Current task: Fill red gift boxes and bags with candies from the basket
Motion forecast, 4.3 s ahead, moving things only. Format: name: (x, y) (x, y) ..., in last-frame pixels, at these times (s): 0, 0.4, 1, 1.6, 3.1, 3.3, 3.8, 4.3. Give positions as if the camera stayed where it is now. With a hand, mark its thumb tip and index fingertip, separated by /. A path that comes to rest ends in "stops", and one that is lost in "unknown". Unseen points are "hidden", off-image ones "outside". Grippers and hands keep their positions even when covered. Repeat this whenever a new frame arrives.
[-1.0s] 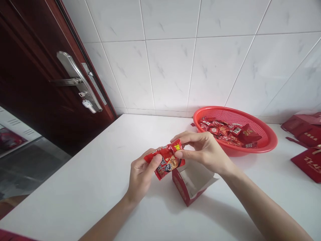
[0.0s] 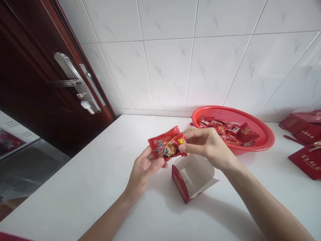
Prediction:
large red snack packet: (167, 145) (169, 146) (198, 161) (198, 168) (189, 172) (189, 170) (189, 175) (191, 167)
small red gift box: (192, 179) (192, 179) (191, 181) (191, 175) (190, 175) (190, 174) (189, 173) (192, 172)
left hand: (163, 155)/(166, 146) (168, 160)/(168, 150) (178, 171)/(179, 183) (182, 180)/(181, 158) stops
right hand: (178, 150)/(178, 147) (183, 150)/(182, 146) (209, 171)/(206, 173) (210, 178)/(208, 185) (198, 170)/(199, 174) (197, 167)/(198, 173) (199, 176)/(198, 179) (192, 160)/(189, 163)

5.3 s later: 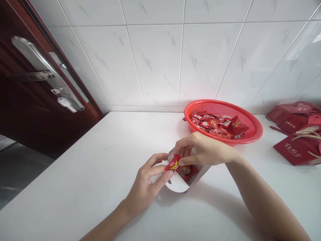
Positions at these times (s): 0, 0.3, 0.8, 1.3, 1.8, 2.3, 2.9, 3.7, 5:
large red snack packet: (182, 169) (182, 166) (179, 166) (177, 165) (175, 167) (176, 168) (186, 176) stops
small red gift box: (185, 172) (183, 171) (181, 171) (180, 170) (179, 170) (179, 170) (180, 173) (186, 176) (187, 175)
left hand: (171, 171)/(174, 183) (175, 174)/(181, 163) (170, 175)/(170, 154) (167, 174)/(170, 152) (167, 174)/(169, 153) (168, 174)/(170, 153) (166, 173)/(168, 152) (168, 181)/(175, 158) (169, 178)/(175, 156)
right hand: (179, 164)/(172, 162) (183, 158)/(180, 159) (191, 152)/(183, 157) (194, 155)/(191, 163) (190, 177)/(191, 181) (193, 177)/(196, 185) (193, 156)/(185, 159) (219, 130)/(219, 132) (229, 136)/(226, 137)

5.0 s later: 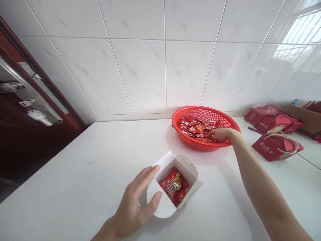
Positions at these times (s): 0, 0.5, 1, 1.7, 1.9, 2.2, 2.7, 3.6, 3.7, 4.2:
small red gift box: (175, 185) (174, 185) (174, 184) (174, 184) (174, 184) (174, 189) (173, 193) stops
small orange-red wrapped candy: hidden hidden hidden (184, 132) (173, 146) (161, 171) (159, 174) (160, 177) (160, 177) (152, 173)
left hand: (158, 190)/(162, 167) (157, 189)/(161, 166) (157, 188)/(161, 165) (158, 189)/(161, 165) (160, 188)/(164, 167) (163, 186)/(168, 172) (159, 179)/(165, 187) (157, 178)/(161, 175) (157, 179)/(162, 174) (151, 172)/(157, 172)
right hand: (215, 140)/(212, 142) (211, 132)/(205, 132) (204, 137)/(206, 136) (185, 125)/(182, 122) (175, 139)/(172, 138) (163, 173)/(159, 169) (161, 180)/(158, 173) (160, 183)/(152, 173) (160, 182)/(152, 174) (158, 180)/(152, 171)

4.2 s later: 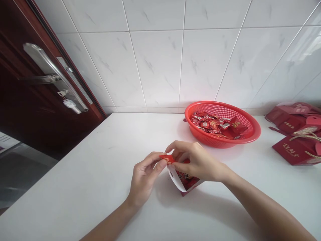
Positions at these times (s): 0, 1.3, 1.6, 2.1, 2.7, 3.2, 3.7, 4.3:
small orange-red wrapped candy: (168, 159) (165, 158) (167, 160) (167, 161) (170, 164) (168, 166) (166, 166) (172, 159)
left hand: (167, 159)/(172, 159) (164, 160)/(169, 159) (165, 161)/(170, 162) (164, 161)/(169, 162) (162, 162)/(166, 163) (162, 163)/(166, 166) (164, 162)/(167, 165) (167, 161)/(171, 174)
right hand: (172, 166)/(167, 158) (168, 162)/(169, 164) (169, 166)/(170, 165) (167, 165)/(173, 167) (166, 167)/(171, 171) (165, 173)/(172, 170) (165, 171)/(173, 171) (171, 157)/(178, 161)

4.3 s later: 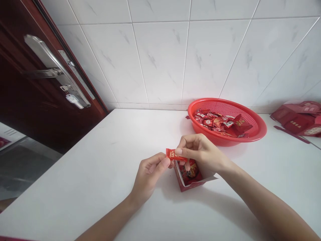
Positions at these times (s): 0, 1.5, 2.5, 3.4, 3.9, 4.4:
large red snack packet: (191, 172) (191, 172) (191, 172) (191, 172) (191, 172) (191, 186)
small red gift box: (191, 175) (191, 175) (191, 175) (191, 175) (195, 169) (191, 187)
small orange-red wrapped candy: (175, 155) (176, 167) (178, 163) (176, 159) (195, 156) (198, 166)
left hand: (170, 158)/(174, 170) (177, 166)/(175, 185) (178, 171)/(180, 174) (174, 162)/(179, 167) (181, 177)/(185, 170) (188, 197)/(183, 192)
right hand: (175, 153)/(181, 158) (175, 165)/(181, 167) (185, 169)/(178, 162) (181, 164)/(180, 159) (200, 156)/(195, 157) (202, 163)/(204, 172)

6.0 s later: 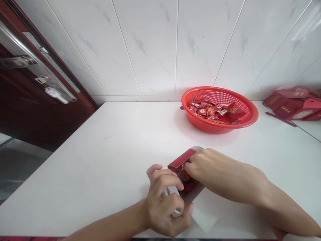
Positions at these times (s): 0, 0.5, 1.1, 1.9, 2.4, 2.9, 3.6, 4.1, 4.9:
large red snack packet: (184, 177) (186, 179) (189, 181) (188, 182) (187, 179) (176, 151) (176, 151) hidden hidden
small red gift box: (185, 181) (188, 181) (190, 181) (190, 180) (190, 176) (178, 152) (177, 150) (175, 155) (174, 151)
left hand: (181, 199)/(175, 211) (182, 197)/(177, 210) (183, 191)/(177, 204) (181, 187)/(176, 200) (178, 183)/(175, 196) (164, 153)/(163, 150) (166, 156)/(162, 146) (159, 147)/(160, 145) (166, 153)/(168, 143)
right hand: (202, 170)/(207, 185) (196, 171)/(199, 179) (193, 172)/(193, 178) (194, 178)/(197, 184) (194, 175)/(194, 180) (195, 141)/(189, 139) (190, 142)/(182, 132) (191, 151)/(184, 150) (185, 144)/(182, 143)

